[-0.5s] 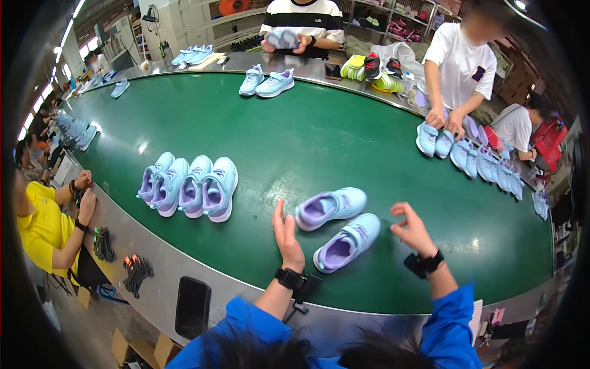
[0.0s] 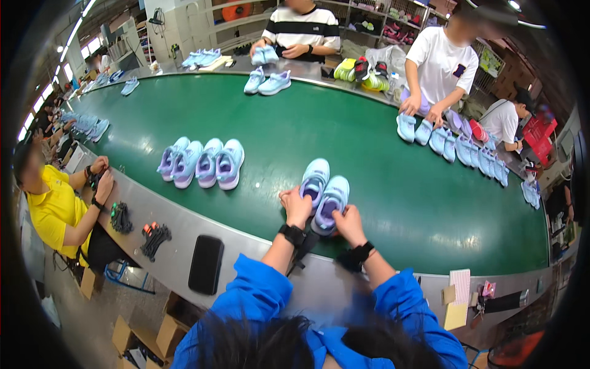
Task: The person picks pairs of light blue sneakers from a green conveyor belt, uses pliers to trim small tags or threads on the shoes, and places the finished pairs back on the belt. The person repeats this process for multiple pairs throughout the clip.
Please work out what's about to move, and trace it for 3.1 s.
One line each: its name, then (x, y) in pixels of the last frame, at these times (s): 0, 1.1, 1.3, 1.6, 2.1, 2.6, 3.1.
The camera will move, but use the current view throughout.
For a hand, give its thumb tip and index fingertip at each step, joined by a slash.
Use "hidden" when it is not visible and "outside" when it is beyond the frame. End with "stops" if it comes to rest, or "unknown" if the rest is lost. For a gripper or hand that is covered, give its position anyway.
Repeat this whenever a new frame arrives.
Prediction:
light blue sneaker: (313, 183) (316, 286) (316, 288) (321, 289) (328, 294) (332, 298) (323, 288)
light blue sneaker: (331, 204) (362, 288) (362, 289) (367, 288) (358, 290) stops
left hand: (303, 199)/(297, 188) (301, 313)/(308, 291) (305, 316)/(309, 293) (310, 317)/(305, 290) (320, 308)/(308, 290) (308, 312)/(308, 297) (310, 302)/(309, 283)
right hand: (332, 211)/(340, 211) (372, 305)/(382, 283) (370, 310)/(384, 286) (374, 309)/(389, 288) (378, 299)/(374, 289) (372, 314)/(371, 299) (366, 306)/(370, 286)

